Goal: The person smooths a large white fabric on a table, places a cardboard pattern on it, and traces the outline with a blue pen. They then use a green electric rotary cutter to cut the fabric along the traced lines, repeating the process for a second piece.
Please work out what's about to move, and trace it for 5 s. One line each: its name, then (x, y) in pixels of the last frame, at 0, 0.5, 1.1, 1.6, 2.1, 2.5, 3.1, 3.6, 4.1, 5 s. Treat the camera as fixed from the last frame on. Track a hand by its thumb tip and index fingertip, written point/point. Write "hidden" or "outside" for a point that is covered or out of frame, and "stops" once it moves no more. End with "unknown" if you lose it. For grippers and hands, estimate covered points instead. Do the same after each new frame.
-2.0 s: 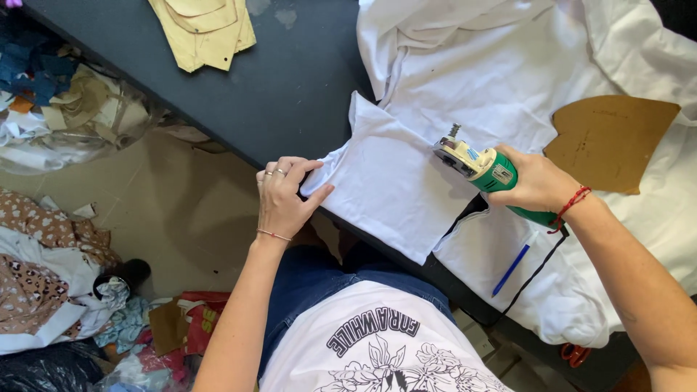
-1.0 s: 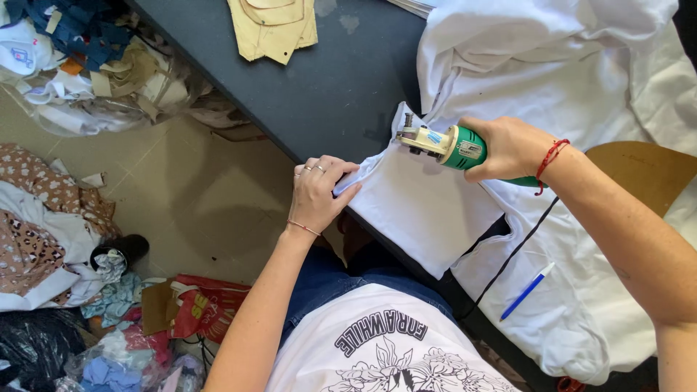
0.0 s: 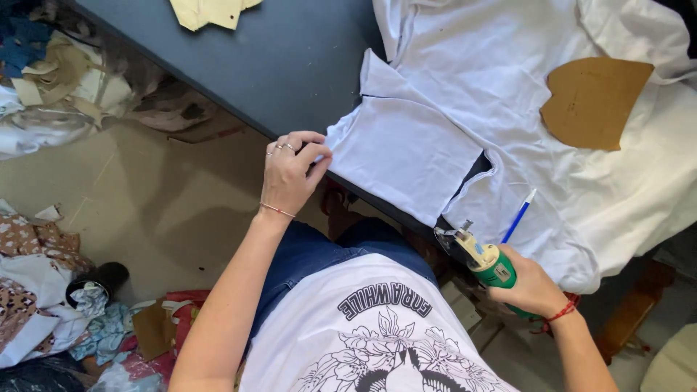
green electric rotary cutter: (495, 270) (486, 249) (466, 235) (443, 221) (416, 210) (395, 188) (382, 210) (323, 184) (313, 161) (344, 135)
small white fabric scrap: hidden hidden hidden hidden hidden hidden (333, 148) (327, 121) (324, 121) (332, 102)
left hand: (328, 157)/(326, 157) (334, 155)/(333, 157) (340, 159)/(330, 156) (336, 158)/(329, 156) (331, 152)/(329, 152) (331, 151)/(328, 149) (331, 129)/(316, 121) (344, 78)/(362, 86) (347, 88)/(364, 93) (361, 66)/(362, 74)
right hand: (488, 293)/(487, 253) (482, 273)/(478, 235) (458, 260)/(461, 221) (433, 246)/(438, 206) (400, 230)/(413, 199) (379, 206)/(397, 179) (356, 221)/(381, 199) (307, 165)/(326, 187) (310, 128)/(323, 170) (346, 94)/(354, 153)

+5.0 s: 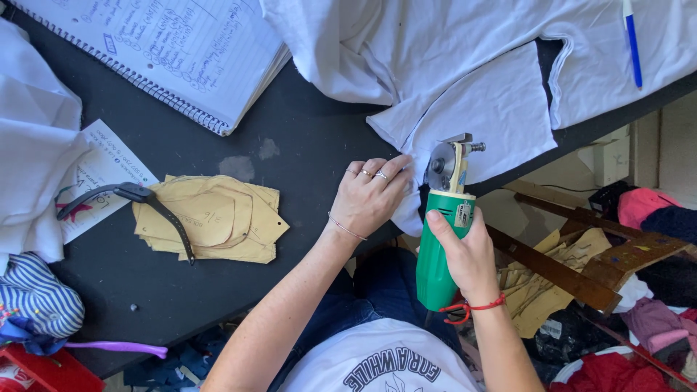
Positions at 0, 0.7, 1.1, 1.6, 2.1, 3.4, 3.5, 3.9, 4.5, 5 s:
green electric rotary cutter: (446, 221) (493, 202) (503, 187) (502, 170) (477, 160) (446, 256) (476, 244) (650, 169) (657, 84) (691, 69)
small white fabric scrap: (408, 207) (408, 209) (407, 212) (407, 214) (408, 215) (211, 368) stops
long tapered white fabric scrap: (396, 122) (396, 122) (396, 122) (396, 122) (396, 122) (396, 122) (396, 122) (376, 119) (507, 48) (454, 86)
left hand: (407, 177)/(409, 173) (403, 180)/(409, 173) (399, 183)/(410, 177) (409, 183)/(413, 174) (416, 194)/(411, 182) outside outside (450, 129)/(452, 119) (563, 43)/(549, 42) (504, 109)/(486, 102)
right hand: (423, 209)/(456, 207) (470, 217)/(488, 186) (484, 209)/(498, 173) (489, 193)/(502, 159) (468, 184)/(476, 149) (450, 273)/(433, 226) (480, 261)/(463, 217) (636, 190)/(610, 162) (628, 96)/(621, 76) (649, 92)/(657, 57)

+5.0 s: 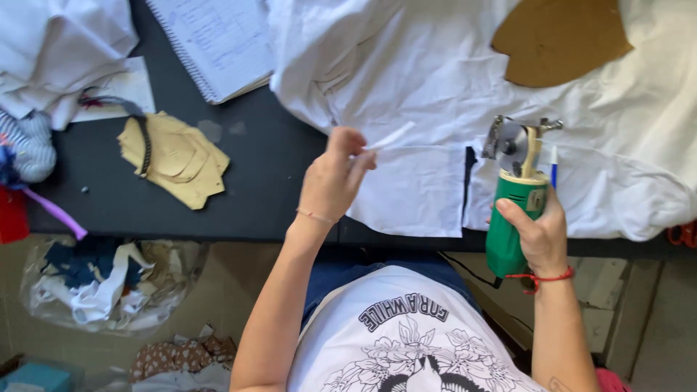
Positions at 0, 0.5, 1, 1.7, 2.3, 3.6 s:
green electric rotary cutter: (517, 198) (470, 199) (493, 222) (396, 210) (303, 187) (317, 178)
blue pen with white cap: (553, 172) (553, 172) (553, 172) (553, 172) (553, 172) (634, 159)
curved white fabric panel: (411, 191) (411, 191) (410, 191) (302, 192) (191, 220) (247, 186)
long tapered white fabric scrap: (376, 144) (9, 290) hidden hidden hidden hidden
left hand: (369, 158)/(360, 149) (7, 282)/(11, 288) (356, 193)/(331, 182) (257, 216)/(249, 203) (140, 248)/(132, 230) (507, 147)/(501, 119)
right hand: (490, 203)/(510, 184) (457, 204)/(470, 175) (474, 223)/(493, 207) (377, 228)/(406, 197) (295, 206)/(302, 165) (627, 179)/(624, 171)

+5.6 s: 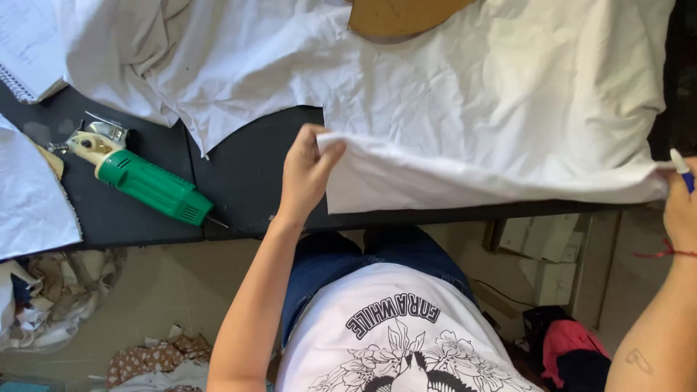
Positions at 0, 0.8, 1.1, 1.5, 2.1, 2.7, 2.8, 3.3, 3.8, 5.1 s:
blue pen with white cap: hidden (476, 141) (489, 98) (460, 27) (681, 151) (465, 119) (463, 119) (455, 117) (376, 101) (321, 158)
brown cardboard pattern: (405, 11) (405, 11) (405, 11) outside (605, 105) (447, 169) (446, 168) (444, 167) (386, 151) (387, 151)
large white fabric: (381, 82) (382, 63) (383, 57) (376, 58) stops
left hand: (341, 149)/(332, 150) (430, 144)/(436, 122) (400, 131)/(382, 90) (381, 94)/(380, 92) (380, 90)/(384, 90) (389, 93)/(385, 89) (392, 86)/(390, 91) (358, 128)/(354, 89) (347, 175)/(357, 163) (387, 199)/(395, 194)

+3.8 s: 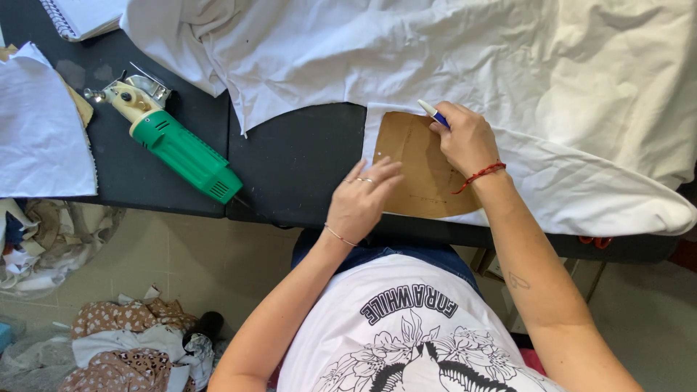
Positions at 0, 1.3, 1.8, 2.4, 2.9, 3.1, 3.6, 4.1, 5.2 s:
blue pen with white cap: (438, 117) (390, 164) (411, 92) (440, 122) (531, 169) (537, 178) (527, 207) (530, 228) (498, 205)
left hand: (391, 184)/(404, 174) (413, 211)/(421, 207) (412, 201)/(429, 175) (412, 176)/(411, 128) (439, 165)/(442, 141) (475, 180)/(489, 164) (475, 197)/(500, 165) (482, 204)/(504, 165) (376, 200)/(384, 196)
right hand: (433, 124)/(434, 116) (371, 186)/(369, 177) (385, 113)/(386, 108) (415, 119)/(415, 111) (517, 155)/(517, 149) (525, 164)/(526, 159) (524, 190)/(527, 185) (523, 211)/(523, 210) (474, 214)/(472, 208)

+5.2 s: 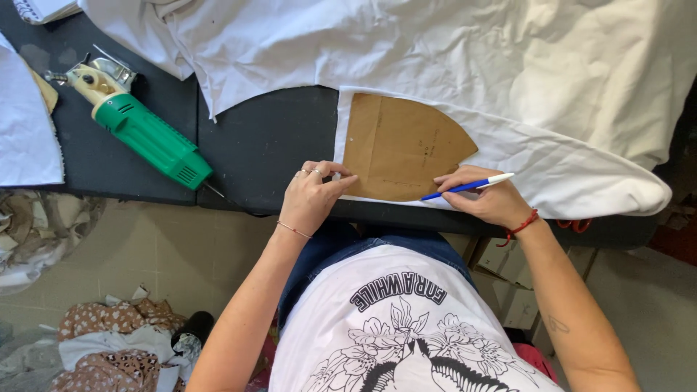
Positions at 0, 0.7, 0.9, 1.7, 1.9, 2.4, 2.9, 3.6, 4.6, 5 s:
green electric rotary cutter: (135, 128) (135, 128) (135, 128) (153, 127) (191, 163) (357, 284) (342, 266) (346, 221) (349, 170) (351, 282)
blue pen with white cap: (467, 186) (510, 147) (470, 148) (267, 133) stops
brown cardboard pattern: (403, 146) (411, 153) (341, 103) outside (14, 15) (38, 11) stops
left hand: (347, 185)/(354, 180) (363, 171)/(346, 152) (283, 125)/(282, 123) outside (6, 100)/(14, 89) (270, 186)/(267, 187) (304, 183)/(300, 190) (302, 186)/(298, 189) (250, 117)/(244, 113) (292, 105)/(301, 108)
right hand: (442, 194)/(439, 188) (484, 155)/(481, 161) (452, 144)/(455, 150) (134, 159)/(120, 103) (165, 197)/(166, 143) (311, 286)/(344, 266) (301, 262)/(342, 250) (300, 212)/(344, 206) (305, 173)/(340, 159) (316, 281)/(346, 266)

